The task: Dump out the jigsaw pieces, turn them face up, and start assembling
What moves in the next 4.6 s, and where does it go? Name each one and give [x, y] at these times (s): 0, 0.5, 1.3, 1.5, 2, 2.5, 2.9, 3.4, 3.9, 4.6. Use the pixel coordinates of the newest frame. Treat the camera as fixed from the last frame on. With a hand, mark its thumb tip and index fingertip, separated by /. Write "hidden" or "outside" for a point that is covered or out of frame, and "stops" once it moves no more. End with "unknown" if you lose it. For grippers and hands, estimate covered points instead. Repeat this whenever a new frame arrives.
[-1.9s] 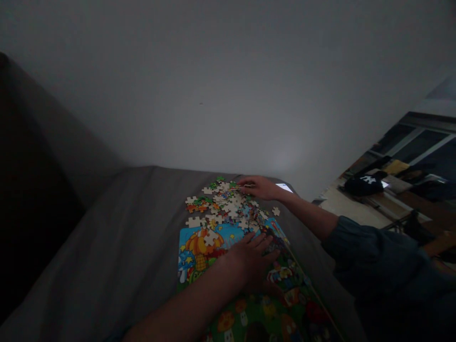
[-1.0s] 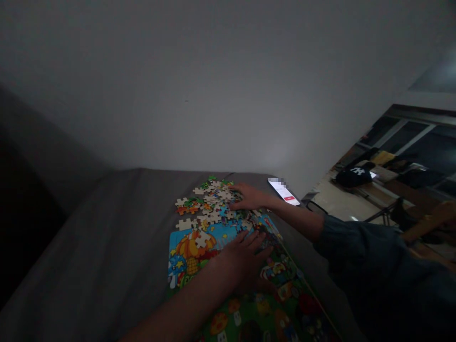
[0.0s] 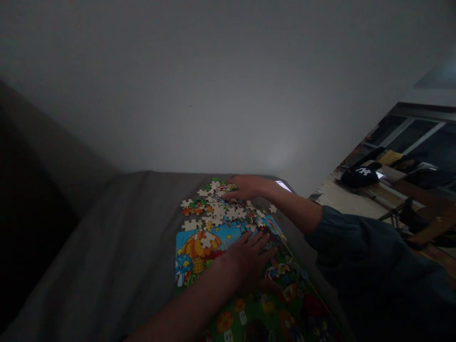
pile of jigsaw pieces: [221, 206] [220, 204] [232, 204] [234, 206] [234, 204] [232, 205] [231, 207] [230, 207] [230, 206] [224, 205]
left hand: [286, 296]/[277, 248] [281, 288]/[278, 249] [285, 295]/[277, 249] [284, 294]/[276, 249] [284, 295]/[275, 249] [285, 294]/[277, 249] [287, 294]/[278, 249] [284, 293]/[276, 248] [288, 296]/[275, 250] [290, 304]/[279, 263]
right hand: [221, 200]/[219, 191] [197, 233]/[185, 207] [241, 197]/[235, 197] [250, 195]/[249, 196] [255, 192]/[253, 192] [239, 199]/[242, 185] [231, 196]/[226, 189] [229, 195]/[227, 195] [264, 231]/[256, 202] [240, 205]/[237, 189]

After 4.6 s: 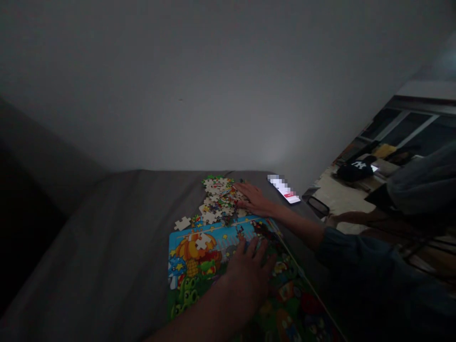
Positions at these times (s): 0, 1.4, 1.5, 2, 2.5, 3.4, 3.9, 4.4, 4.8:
pile of jigsaw pieces: [219, 202] [225, 201] [228, 201] [227, 200] [229, 197] [228, 195] [227, 195] [224, 195] [222, 195]
cartoon puzzle picture sheet: [237, 293] [250, 285] stops
left hand: [287, 301]/[275, 260] [210, 199]/[208, 198] [221, 210]/[217, 198] [211, 209]/[211, 188] [225, 212]/[225, 194] [213, 209]/[212, 195] [216, 210]/[217, 195] [214, 207]/[215, 193] [229, 211]/[226, 191]
right hand: [236, 202]/[233, 186] [272, 207]/[268, 189] [271, 209]/[264, 195] [261, 226]/[251, 212] [258, 232]/[249, 213] [257, 233]/[247, 212] [257, 232]/[247, 212] [256, 231]/[247, 212] [268, 211]/[259, 195]

